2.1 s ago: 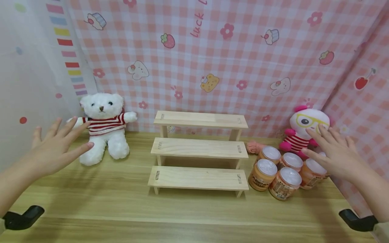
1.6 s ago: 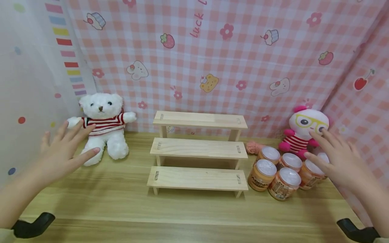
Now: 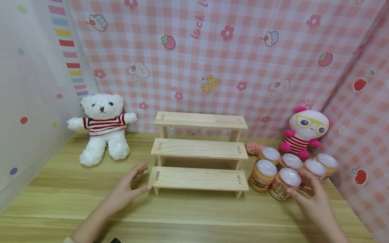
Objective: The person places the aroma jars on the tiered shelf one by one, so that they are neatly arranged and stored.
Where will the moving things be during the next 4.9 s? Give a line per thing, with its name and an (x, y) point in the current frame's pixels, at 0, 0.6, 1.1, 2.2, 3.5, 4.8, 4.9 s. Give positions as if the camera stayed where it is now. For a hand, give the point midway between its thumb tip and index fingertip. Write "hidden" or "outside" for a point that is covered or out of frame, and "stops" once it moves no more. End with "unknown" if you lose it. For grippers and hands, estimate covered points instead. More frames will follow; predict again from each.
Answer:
peach-orange aroma jar with white lid: (284, 184) (284, 184) (284, 185) (293, 175) (239, 144) (191, 109) (189, 108)
right hand: (287, 177) (284, 180) (283, 181) (292, 172) (239, 138) (190, 103) (189, 101)

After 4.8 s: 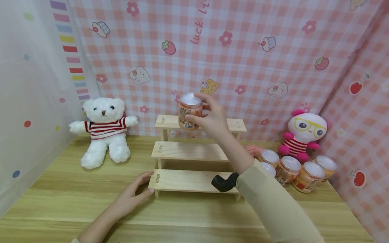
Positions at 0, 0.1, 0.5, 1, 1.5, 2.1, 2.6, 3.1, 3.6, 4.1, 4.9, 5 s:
right hand: (190, 106) (189, 104) (186, 102) (185, 103) (186, 104) (200, 122) (217, 143) (243, 159) (261, 169) (263, 171) (260, 173) (260, 173)

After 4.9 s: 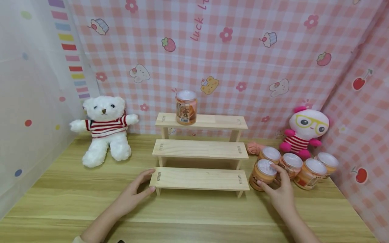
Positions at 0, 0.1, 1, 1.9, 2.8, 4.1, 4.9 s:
orange aroma jar with black lettering: (263, 175) (262, 175) (264, 177) (268, 165) (243, 134) (220, 110) (217, 111)
right hand: (261, 171) (261, 171) (263, 171) (266, 160) (242, 129) (219, 103) (215, 104)

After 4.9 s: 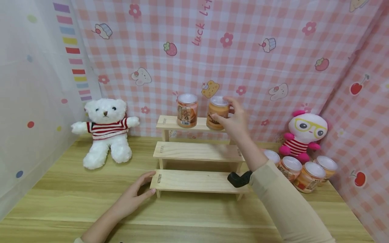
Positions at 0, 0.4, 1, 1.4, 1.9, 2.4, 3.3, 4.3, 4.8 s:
right hand: (216, 107) (217, 106) (230, 121) (242, 136) (267, 155) (292, 168) (308, 173) stops

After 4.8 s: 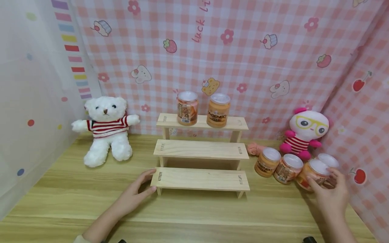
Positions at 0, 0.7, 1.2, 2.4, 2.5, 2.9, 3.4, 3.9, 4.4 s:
orange aroma jar with fruit label: (312, 175) (320, 168) (311, 163) (223, 146) (218, 143) (198, 139) (188, 138) stops
right hand: (311, 170) (318, 163) (310, 161) (226, 142) (220, 140) (201, 136) (189, 134) stops

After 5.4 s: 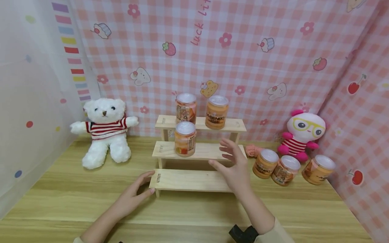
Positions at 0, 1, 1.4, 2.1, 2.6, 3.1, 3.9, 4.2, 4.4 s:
peach-orange aroma jar with white lid: (285, 171) (285, 171) (285, 171) (285, 171) (286, 170) (286, 171) (293, 166) (296, 162) (296, 161)
right hand: (214, 149) (274, 159) (288, 159) (286, 163) (284, 165) (284, 165) (292, 160) (295, 156) (294, 155)

